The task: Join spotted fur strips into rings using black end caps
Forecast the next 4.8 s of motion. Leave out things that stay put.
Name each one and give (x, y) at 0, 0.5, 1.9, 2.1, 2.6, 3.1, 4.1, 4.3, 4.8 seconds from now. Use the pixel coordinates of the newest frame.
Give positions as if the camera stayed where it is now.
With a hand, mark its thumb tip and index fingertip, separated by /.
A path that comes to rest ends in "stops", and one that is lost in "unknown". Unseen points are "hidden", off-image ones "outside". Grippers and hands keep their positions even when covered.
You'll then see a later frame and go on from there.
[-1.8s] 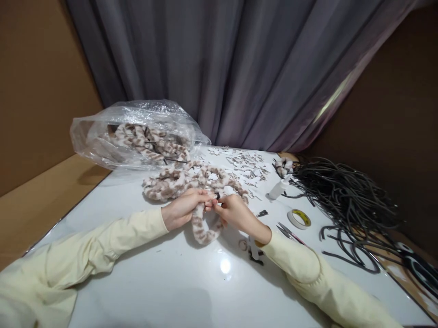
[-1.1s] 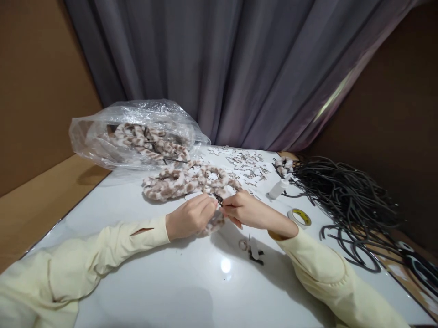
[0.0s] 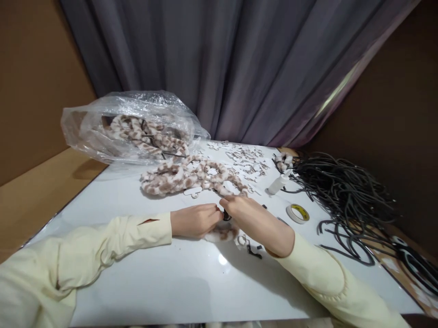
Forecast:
spotted fur ring with black binding: (222, 230) (222, 231) (214, 221) (214, 221) (213, 219) (215, 223) (219, 239) (220, 241) (211, 220)
left hand: (217, 222)/(217, 227) (218, 219)/(229, 218) (217, 197)/(213, 193) (217, 198)/(214, 196) (213, 200)/(216, 200) (215, 203)/(215, 205) (219, 216)/(224, 212) (221, 217)/(224, 216) (217, 198)/(217, 200)
right hand: (235, 208)/(230, 216) (228, 203)/(226, 210) (220, 197)/(223, 210) (220, 196)/(223, 210) (224, 209)/(227, 216) (233, 215)/(224, 212) (230, 205)/(221, 210) (230, 202)/(221, 204) (225, 210)/(217, 215)

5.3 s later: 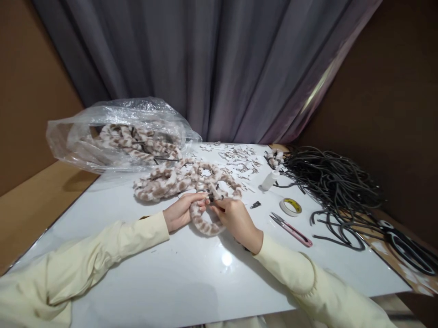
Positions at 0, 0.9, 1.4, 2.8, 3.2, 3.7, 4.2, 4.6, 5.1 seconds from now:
spotted fur ring with black binding: (207, 219) (209, 220) (211, 218) (208, 215) (207, 213) (206, 215) (206, 221) (206, 227) (206, 235)
left hand: (207, 197)/(208, 198) (211, 202)/(207, 203) (211, 201)/(212, 199) (211, 192)/(207, 195) (209, 190)/(209, 192) (210, 193)/(205, 197) (209, 200)/(209, 203) (211, 202)/(211, 203) (213, 209)/(215, 210)
right hand: (214, 207)/(214, 213) (215, 208)/(215, 218) (227, 205)/(223, 205) (218, 202)/(223, 214) (211, 199)/(207, 204) (211, 203)/(215, 211) (228, 212)/(221, 211) (231, 202)/(221, 201) (220, 202)/(214, 206)

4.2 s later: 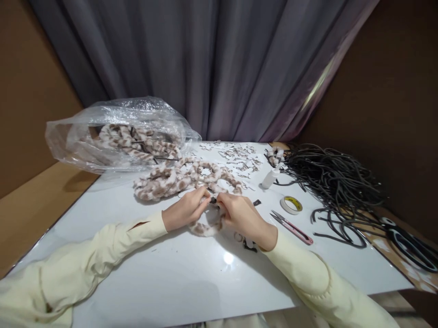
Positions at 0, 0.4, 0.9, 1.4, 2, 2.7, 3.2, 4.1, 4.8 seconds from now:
spotted fur ring with black binding: (206, 220) (206, 226) (206, 234) (207, 235) (209, 231) (210, 236) (215, 242) (207, 227) (210, 215)
left hand: (209, 199)/(209, 202) (211, 201)/(211, 202) (213, 208)/(214, 209) (212, 207)/(214, 208) (213, 200)/(211, 200) (215, 206)/(215, 208) (215, 239)/(216, 240) (213, 211)/(213, 227) (207, 217)/(206, 227)
right hand: (228, 211)/(221, 210) (231, 201)/(221, 200) (220, 201)/(214, 205) (212, 197)/(213, 195) (213, 200)/(210, 205) (217, 202)/(223, 202) (221, 225)/(217, 218) (223, 206)/(215, 207) (218, 208)/(214, 203)

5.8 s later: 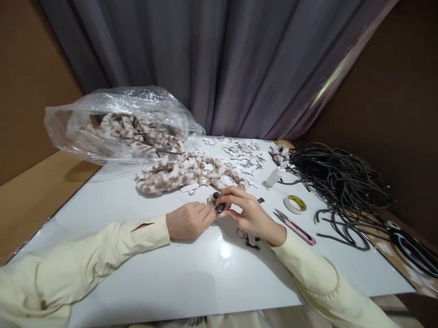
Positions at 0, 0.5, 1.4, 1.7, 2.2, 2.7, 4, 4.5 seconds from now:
spotted fur ring with black binding: (214, 206) (201, 219) (196, 229) (195, 229) (191, 230) (190, 230) (204, 217) (205, 218)
left hand: (213, 218)/(211, 217) (217, 203)/(212, 215) (224, 224)/(217, 219) (224, 220)/(214, 220) (221, 221)/(213, 227) (220, 215)/(216, 224) (224, 204)/(221, 209) (224, 206)/(220, 211)
right hand: (221, 211)/(217, 208) (225, 211)/(217, 206) (223, 216)/(211, 215) (221, 217)/(213, 215) (214, 224)/(213, 220) (214, 219)/(213, 213) (220, 215)/(230, 219) (224, 213)/(229, 223)

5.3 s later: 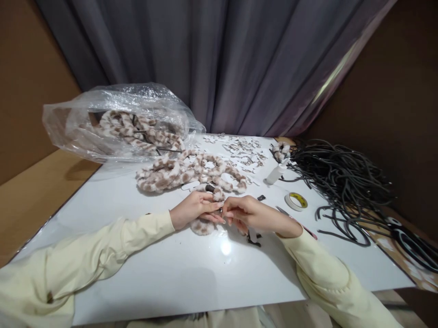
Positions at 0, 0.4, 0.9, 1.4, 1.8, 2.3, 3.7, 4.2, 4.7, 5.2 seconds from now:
spotted fur ring with black binding: (206, 216) (205, 216) (206, 216) (206, 216) (205, 217) (206, 219) (206, 222) (205, 225) (207, 222) (205, 218)
right hand: (225, 213)/(229, 218) (224, 210)/(226, 216) (229, 209)/(229, 217) (227, 209)/(227, 217) (224, 206)/(226, 211) (234, 212)/(230, 214) (224, 208)/(212, 200) (222, 215)/(217, 209) (230, 195)/(229, 197) (224, 213)/(231, 222)

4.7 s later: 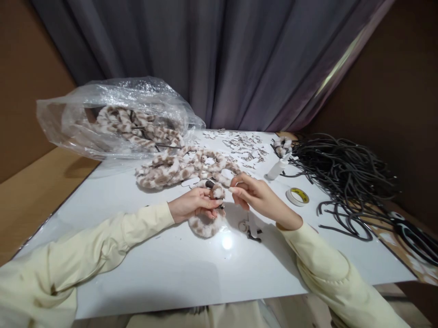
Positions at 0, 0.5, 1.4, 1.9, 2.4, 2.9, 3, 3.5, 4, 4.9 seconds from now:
spotted fur ring with black binding: (207, 218) (205, 214) (206, 203) (205, 203) (207, 197) stops
pink-handled thread snips: (303, 225) (299, 220) (296, 217) (295, 217) (240, 224) (237, 220) (237, 219) stops
right hand: (230, 191)/(229, 193) (224, 209)/(231, 218) (288, 214)/(289, 211) (294, 215)/(289, 218) (233, 223)/(225, 225) (232, 220)/(227, 233) (232, 219)/(229, 234) (237, 218)/(240, 228) (234, 215)/(235, 228) (236, 211)/(247, 224)

